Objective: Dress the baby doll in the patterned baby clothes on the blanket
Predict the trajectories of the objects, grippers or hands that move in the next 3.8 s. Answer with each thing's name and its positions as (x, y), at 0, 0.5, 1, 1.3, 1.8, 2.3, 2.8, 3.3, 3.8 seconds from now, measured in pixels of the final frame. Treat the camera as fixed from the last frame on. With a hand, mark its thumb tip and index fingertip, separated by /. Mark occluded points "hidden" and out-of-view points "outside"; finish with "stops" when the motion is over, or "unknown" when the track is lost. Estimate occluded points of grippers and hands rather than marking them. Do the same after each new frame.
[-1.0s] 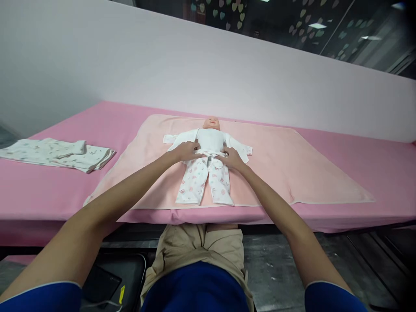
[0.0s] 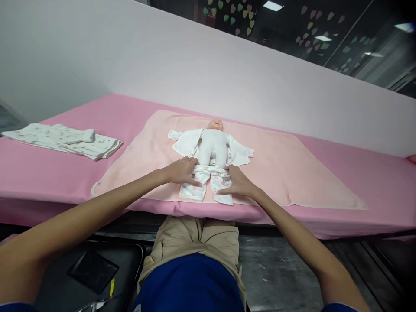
white baby pants with pink pattern: (208, 181) (208, 189) (222, 176) (232, 136) (232, 134) (238, 174) (227, 145) (219, 155) (223, 125)
left hand: (202, 186)/(197, 170) (195, 191)/(196, 183) (210, 175)/(203, 159) (234, 80)/(221, 91) (228, 79)/(211, 85) (251, 98)/(242, 100) (239, 96)/(242, 89) (240, 91)/(244, 73) (259, 53)/(241, 68)
right hand: (217, 193)/(223, 173) (220, 193)/(223, 186) (239, 194)/(242, 170) (279, 98)/(275, 91) (284, 101)/(272, 98) (277, 120)/(267, 113) (249, 104)/(249, 114) (238, 82)/(244, 88) (233, 65)/(248, 60)

